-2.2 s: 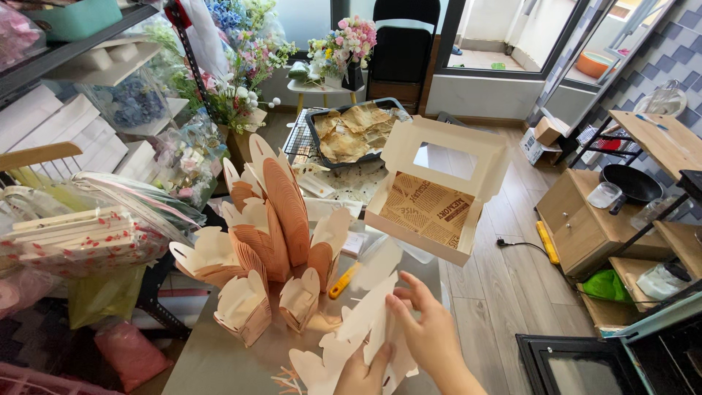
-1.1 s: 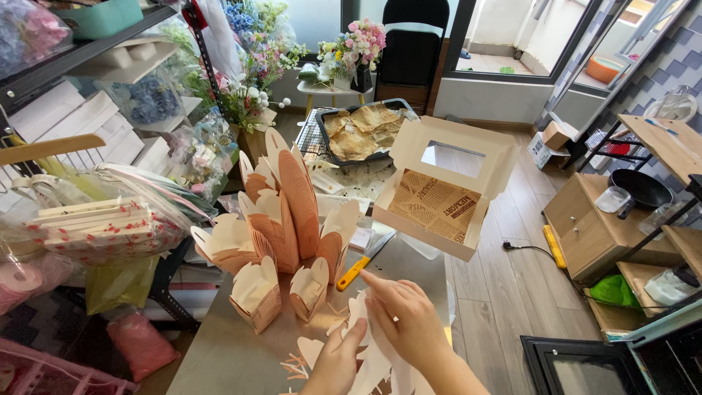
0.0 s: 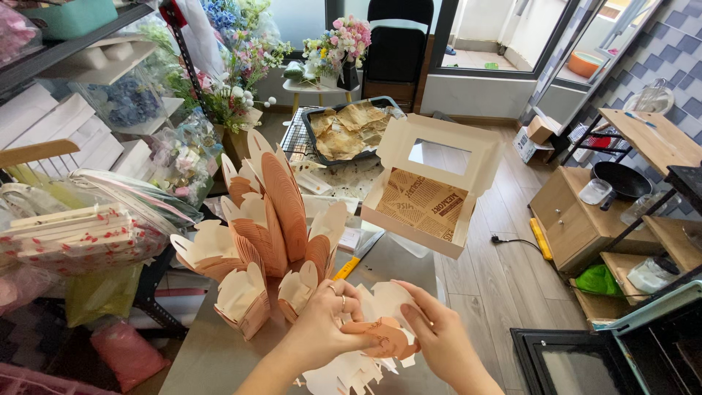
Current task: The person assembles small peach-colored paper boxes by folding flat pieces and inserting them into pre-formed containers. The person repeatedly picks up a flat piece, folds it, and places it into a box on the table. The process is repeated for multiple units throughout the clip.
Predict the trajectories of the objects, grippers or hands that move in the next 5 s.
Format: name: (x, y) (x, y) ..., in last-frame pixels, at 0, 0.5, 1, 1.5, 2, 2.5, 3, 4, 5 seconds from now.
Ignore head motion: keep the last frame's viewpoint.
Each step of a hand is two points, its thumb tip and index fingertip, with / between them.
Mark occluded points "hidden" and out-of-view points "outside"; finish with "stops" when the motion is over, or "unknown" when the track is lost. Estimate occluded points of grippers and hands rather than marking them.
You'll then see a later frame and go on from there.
peach paper favor box: (381, 324) (382, 328) (376, 333) (381, 327) (371, 352) (360, 360) (356, 356) (355, 345) (336, 326)
left hand: (376, 339)/(356, 325) (366, 299)/(375, 299) (367, 303)/(372, 301) (373, 308)/(372, 297) (378, 343)/(351, 326) (367, 347)/(348, 311) (361, 339)/(352, 323) (376, 361)/(346, 343) (350, 340)/(336, 311)
right hand: (402, 306)/(394, 285) (422, 315)/(415, 306) (414, 332)/(410, 319) (410, 320)/(417, 318) (384, 331)/(389, 313) (374, 334)/(400, 333) (372, 328)/(366, 314) (372, 334)/(358, 308) (357, 330)/(350, 292)

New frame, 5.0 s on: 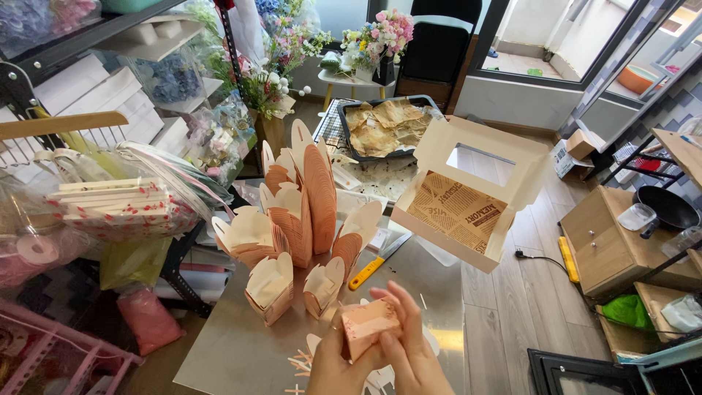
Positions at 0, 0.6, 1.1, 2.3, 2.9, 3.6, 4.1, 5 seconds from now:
peach paper favor box: (369, 327) (314, 289) (303, 294) (342, 285) stops
peach paper favor box: hidden (380, 361) (380, 361) (406, 313) (387, 300) (384, 315) (370, 299) (399, 316)
left hand: (378, 342)/(365, 311) (357, 347)/(349, 341) (348, 343)/(346, 345) (401, 318)/(405, 319) (379, 292)/(388, 277) (374, 325)/(375, 308) (367, 312)/(372, 306) (368, 339)/(388, 307)
right hand: (389, 334)/(385, 294) (352, 305)/(331, 291) (338, 302)/(318, 285) (435, 326)/(425, 305) (411, 323)/(415, 300) (418, 313)/(423, 307) (410, 317)/(416, 308) (418, 311)/(418, 307)

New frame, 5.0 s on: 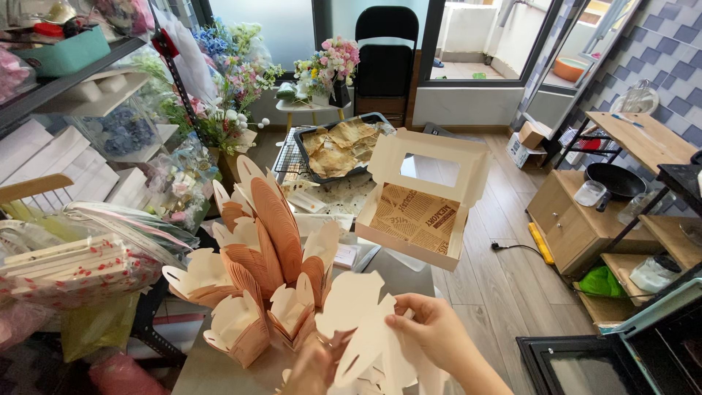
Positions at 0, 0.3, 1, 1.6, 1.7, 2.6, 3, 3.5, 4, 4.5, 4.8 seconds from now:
peach paper favor box: (367, 324) (353, 336) (361, 365) (377, 319) (379, 331) (372, 351) (361, 348) (376, 356) (368, 344) (354, 386) (353, 393)
left hand: (340, 354)/(357, 317) (332, 315)/(344, 310) (347, 340)/(353, 344) (301, 311)/(341, 289) (352, 333)/(357, 283) (356, 325)/(361, 332) (336, 315)/(346, 319) (360, 325)/(367, 313) (346, 322)/(349, 313) (353, 371)/(342, 357) (355, 380)/(336, 340)
right hand: (387, 316)/(387, 312) (367, 333)/(370, 314) (361, 323)/(350, 304) (407, 307)/(401, 313) (407, 310)/(400, 310) (401, 325)/(394, 307) (407, 335)/(399, 325) (396, 345)/(389, 321) (393, 338)/(397, 314) (365, 358)/(371, 329) (359, 365)/(379, 355)

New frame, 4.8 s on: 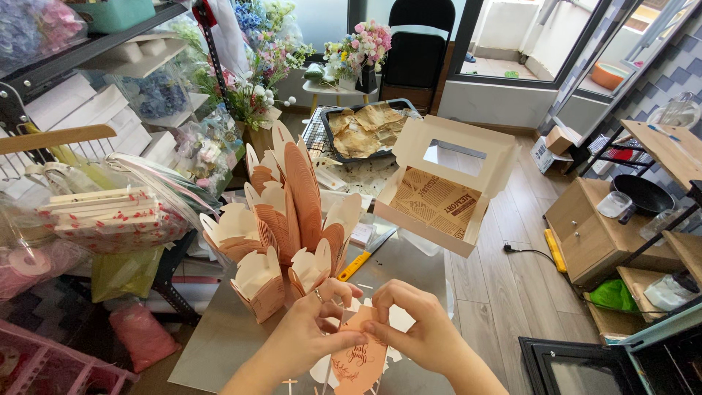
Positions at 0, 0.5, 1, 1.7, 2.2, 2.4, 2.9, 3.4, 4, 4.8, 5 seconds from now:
peach paper favor box: (359, 351) (359, 349) (359, 344) (366, 321) (366, 324) (362, 321) (342, 326) (292, 288) (310, 265) stops
peach paper favor box: hidden hidden hidden hidden hidden hidden hidden (368, 342) (374, 332) (362, 305) (373, 321)
left hand: (361, 341)/(347, 304) (364, 341)/(354, 307) (360, 319)/(357, 305) (364, 314)/(351, 301) (389, 345)/(366, 317) (373, 337)/(354, 309) (305, 314)/(315, 308) (322, 326)/(316, 320) (345, 343)/(341, 348) (368, 323)/(368, 311) (369, 310)/(375, 312)
right hand: (366, 327)/(386, 321) (374, 328)/(398, 322) (372, 322)/(382, 315) (378, 309)/(369, 291) (378, 322)/(368, 303) (377, 322)/(366, 296) (343, 347)/(347, 293) (299, 286)/(277, 280) (386, 343)/(413, 311) (407, 289)/(399, 281) (395, 309)/(397, 276)

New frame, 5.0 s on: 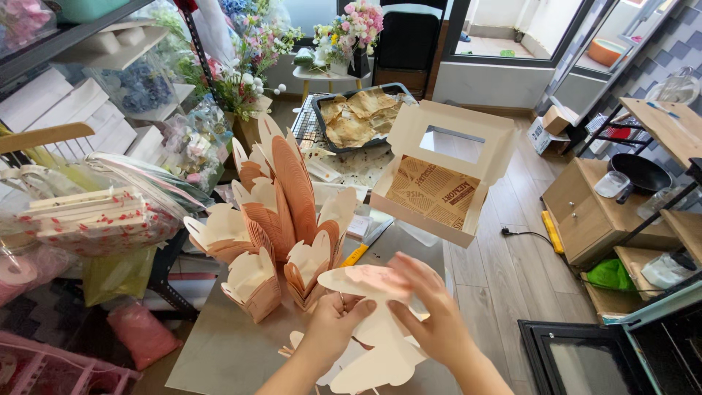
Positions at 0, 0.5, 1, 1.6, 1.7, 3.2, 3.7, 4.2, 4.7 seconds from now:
peach paper favor box: (373, 318) (358, 296) (339, 300) (351, 285) (343, 278) (349, 297) (355, 312) (370, 299) (379, 315)
left hand: (369, 305)/(375, 307) (355, 297)/(362, 287) (341, 297)/(346, 287) (359, 300)/(361, 286) (354, 296)/(357, 284) (338, 290)/(348, 279) (324, 283)/(337, 282) (335, 310)/(334, 246) (365, 310)/(367, 310)
right hand: (396, 306)/(396, 272) (386, 317)/(385, 297) (384, 297)/(383, 294) (394, 285)/(400, 280) (377, 301)/(387, 293) (353, 290)/(359, 281) (373, 293)/(367, 257) (402, 290)/(398, 275) (402, 296)/(392, 294)

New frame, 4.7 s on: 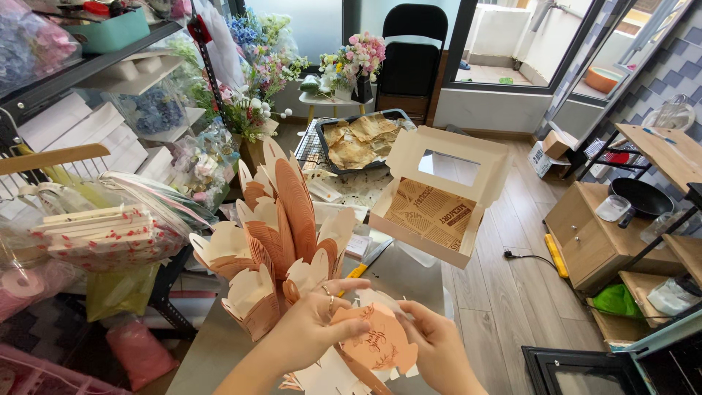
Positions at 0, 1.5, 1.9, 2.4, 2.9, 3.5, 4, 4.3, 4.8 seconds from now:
peach paper favor box: (375, 335) (366, 344) (360, 351) (366, 342) (363, 329) (359, 339) (342, 323) (299, 271) (292, 278)
left hand: (360, 328)/(363, 329) (362, 322)/(358, 322) (363, 327)/(349, 290) (365, 318)/(357, 314) (379, 363)/(373, 305) (369, 355)/(359, 304) (354, 343)/(344, 302) (339, 334)/(339, 328) (323, 332)/(323, 329)
right hand: (399, 316)/(389, 314) (386, 326)/(386, 293) (375, 329)/(400, 326) (378, 310)/(368, 306) (379, 315)/(377, 311) (373, 337)/(375, 325) (344, 352)/(350, 290) (325, 284)/(293, 254) (310, 269)/(311, 268)

